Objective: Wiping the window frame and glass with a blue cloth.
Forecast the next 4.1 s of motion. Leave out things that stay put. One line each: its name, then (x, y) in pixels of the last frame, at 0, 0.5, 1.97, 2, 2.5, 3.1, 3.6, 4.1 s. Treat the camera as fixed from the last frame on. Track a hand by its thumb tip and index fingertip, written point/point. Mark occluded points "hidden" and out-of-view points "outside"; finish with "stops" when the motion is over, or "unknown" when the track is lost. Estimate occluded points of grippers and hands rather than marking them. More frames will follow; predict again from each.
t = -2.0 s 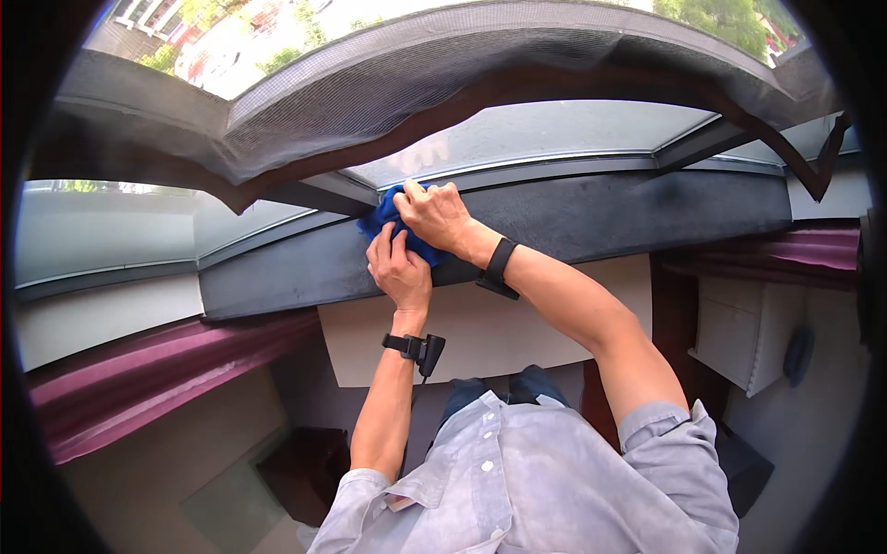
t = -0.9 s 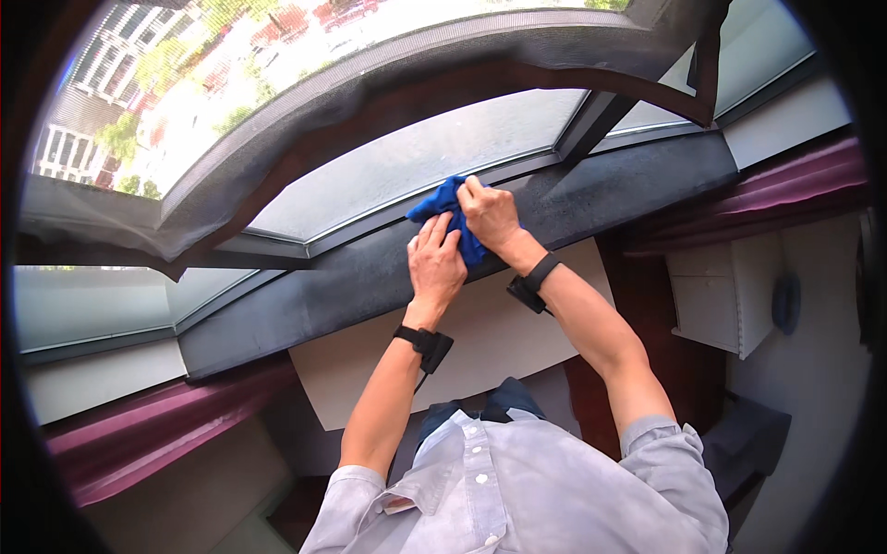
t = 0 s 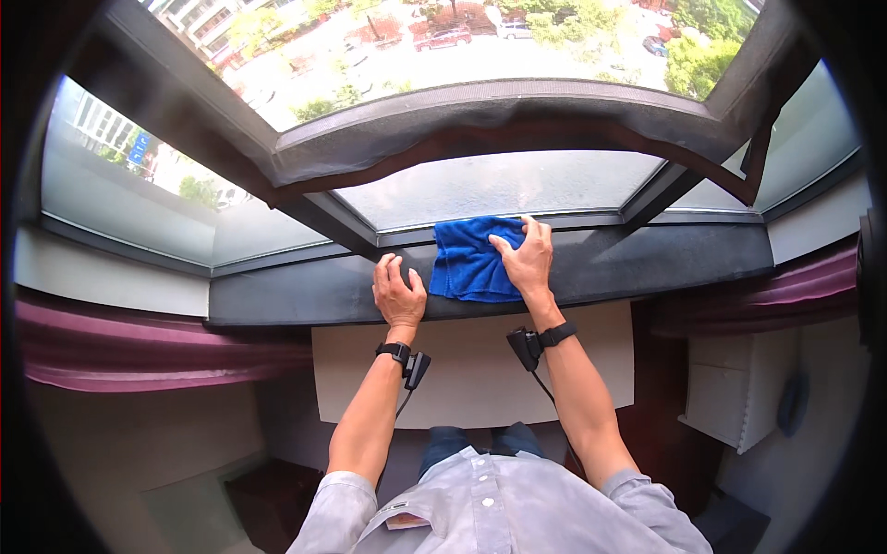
blue cloth: (475, 258) (482, 261) (673, 201) (670, 201) (652, 193) (645, 215) (623, 230) (615, 232)
left hand: (411, 271)/(400, 258) (434, 260)/(430, 250) (439, 256)/(437, 246) (439, 256)/(437, 246) (439, 255)/(438, 246) (444, 257)/(445, 249) stops
right hand: (495, 238)/(523, 219) (500, 236)/(532, 248) (719, 165)/(729, 168) (708, 172)/(718, 172) (688, 142)/(704, 151) (670, 175)/(683, 197) (636, 213)/(645, 218) (633, 217)/(645, 224)

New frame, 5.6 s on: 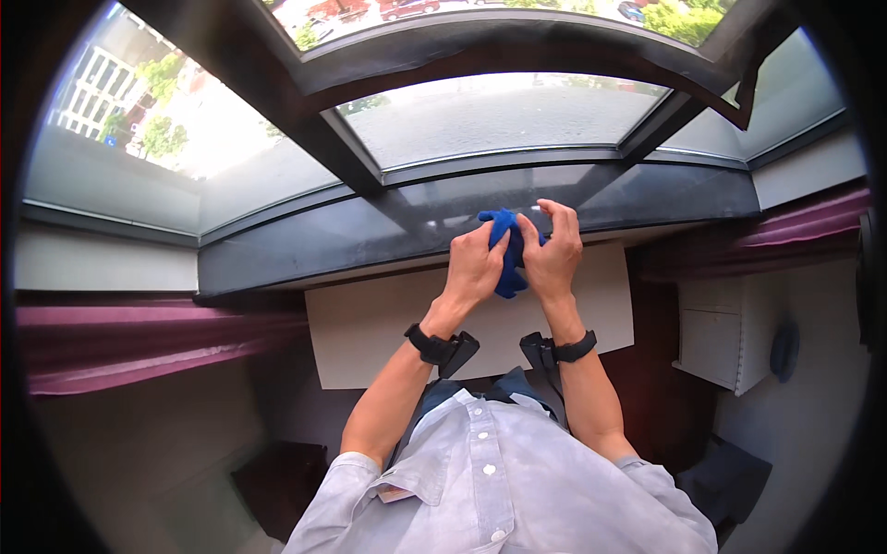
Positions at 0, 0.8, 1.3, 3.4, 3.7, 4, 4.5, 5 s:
blue cloth: (507, 249) (424, 157) (366, 158) (370, 201) (414, 165) (647, 118) (609, 86) (566, 83)
left hand: (508, 232)/(503, 231) (384, 219)/(376, 215) (405, 215)/(402, 210) (391, 237)/(370, 226) (389, 230)/(378, 219) (371, 223)/(372, 220) (371, 225)/(372, 223) (385, 224)/(385, 222)
right hand: (522, 215)/(535, 207) (411, 159)/(410, 143) (366, 183)/(373, 142) (372, 183)/(375, 182) (439, 146)/(439, 124) (658, 109)/(682, 110) (578, 89)/(626, 70) (536, 79)/(592, 64)

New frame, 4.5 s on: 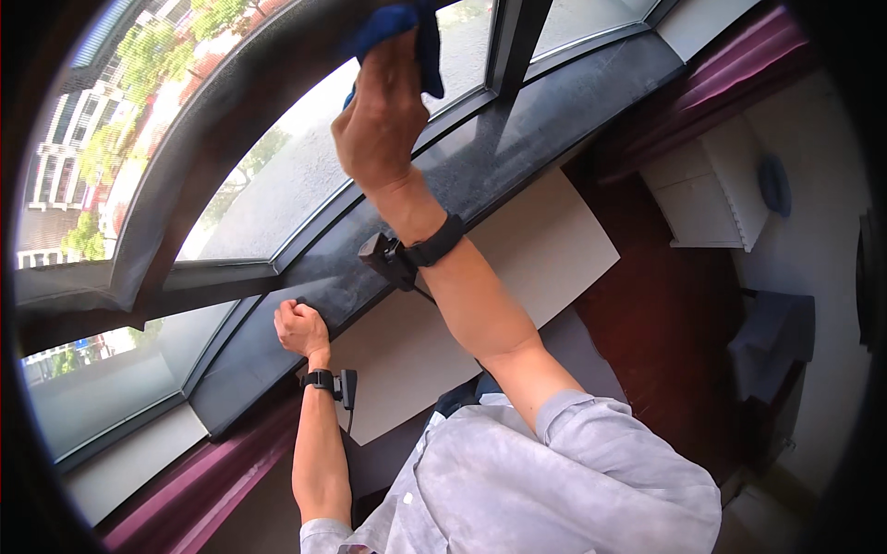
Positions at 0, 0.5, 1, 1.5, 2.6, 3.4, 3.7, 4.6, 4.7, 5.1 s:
blue cloth: (399, 44) (334, 89) (244, 196) (209, 256) (232, 247) (493, 30) (483, 85) (214, 254) (206, 270) (256, 224)
left hand: (293, 308)/(294, 304) (305, 299)/(304, 297) (309, 299)/(307, 302) (318, 297)/(319, 295) (323, 292)/(310, 296) (307, 306)/(309, 300) (307, 303)/(309, 298) (304, 299)/(300, 298) (309, 297)/(302, 297) (308, 303)/(309, 300)
right hand: (369, 74)/(402, 13) (307, 106)/(342, 47) (242, 221)/(216, 195) (213, 285)/(186, 258) (237, 279)/(202, 269) (472, 24)/outside (479, 72)/(505, 63) (212, 255)/(217, 255) (201, 275)/(205, 257) (273, 239)/(243, 241)

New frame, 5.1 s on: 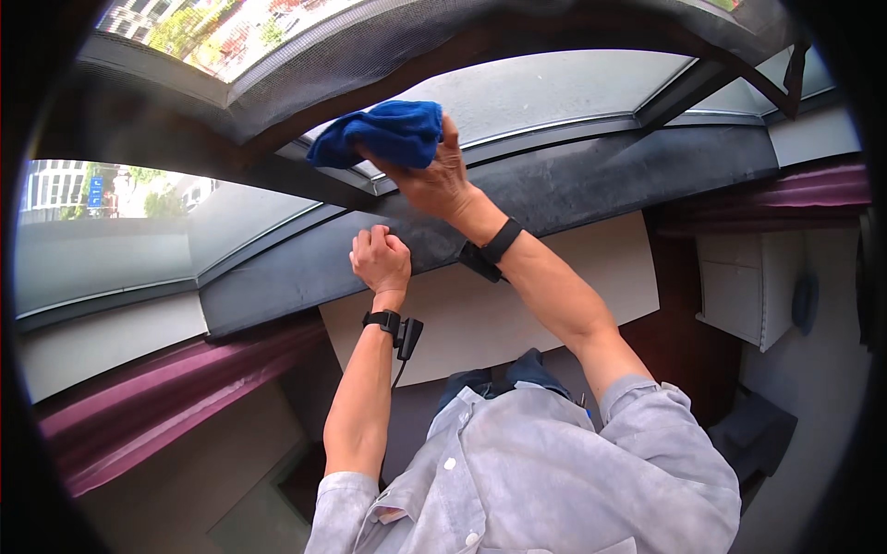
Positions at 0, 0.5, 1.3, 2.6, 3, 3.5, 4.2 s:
blue cloth: (385, 134) (509, 112) (435, 94) (538, 125) (390, 169) (346, 171) (541, 139)
left hand: (384, 236)/(386, 233) (381, 236)/(383, 233) (374, 237)/(378, 233) (384, 233)/(387, 231) (402, 228)/(388, 231) (394, 231)/(386, 233) (377, 238)/(379, 235)
right hand: (395, 158)/(366, 145) (463, 126)/(488, 103) (373, 125)/(372, 101) (547, 109)/(556, 105) (380, 160)/(397, 159) (367, 165)/(356, 142) (533, 169)/(531, 141)

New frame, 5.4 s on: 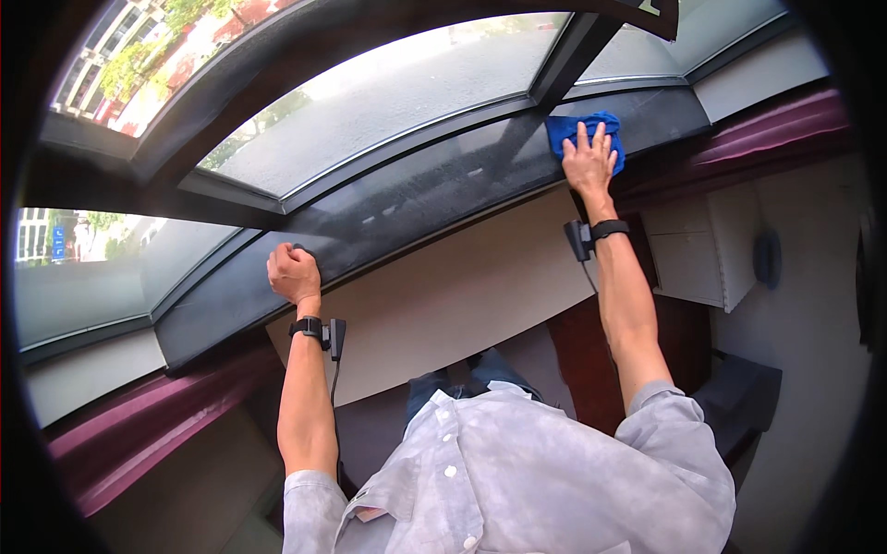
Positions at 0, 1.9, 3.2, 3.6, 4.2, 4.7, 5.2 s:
blue cloth: (585, 138) (313, 246) (408, 193) (401, 191) (558, 143) (372, 212) (253, 284)
left hand: (290, 253)/(290, 249) (274, 290)/(266, 288) unknown
right hand: (564, 142)/(582, 123) (307, 282)/(281, 268) (375, 232)/(378, 190) (379, 242)/(370, 206) (527, 144)/(547, 124) (331, 241)/(347, 202) (246, 323)/(228, 300)

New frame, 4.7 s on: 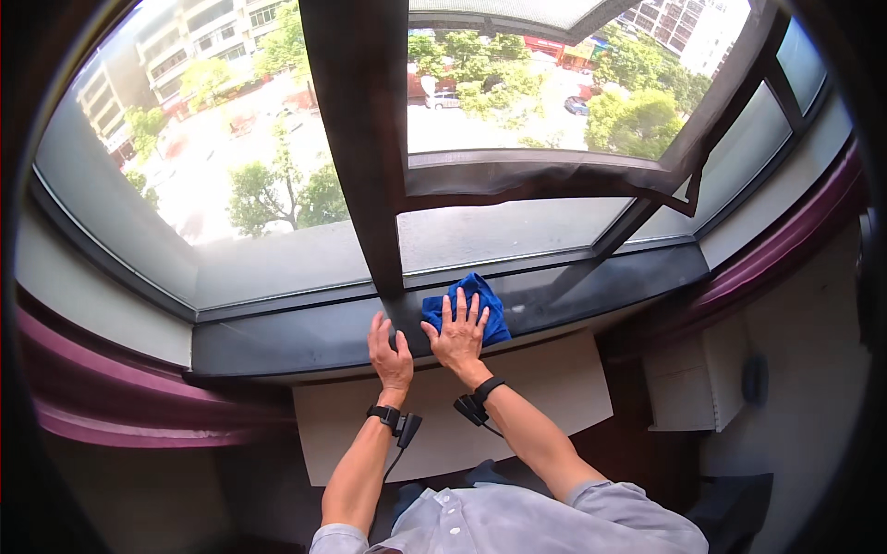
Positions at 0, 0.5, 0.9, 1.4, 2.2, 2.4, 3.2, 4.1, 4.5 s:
blue cloth: (467, 310) (330, 335) (401, 331) (426, 333) (413, 339) (385, 342) (316, 349) (228, 353) (265, 359)
left hand: (402, 334)/(392, 321) (314, 372)/(305, 358) (278, 345)/(273, 334) (276, 334)/(269, 327) (269, 336)/(264, 330) (268, 337)/(262, 330) (198, 362)/(199, 357) (204, 388)/(205, 384) (225, 391)/(228, 390)
right hand: (425, 324)/(448, 297) (306, 367)/(298, 339) (392, 364)/(370, 339) (401, 372)/(394, 331) (400, 373)/(382, 336) (373, 377)/(356, 340) (311, 380)/(291, 347) (208, 377)/(209, 345) (258, 384)/(246, 351)

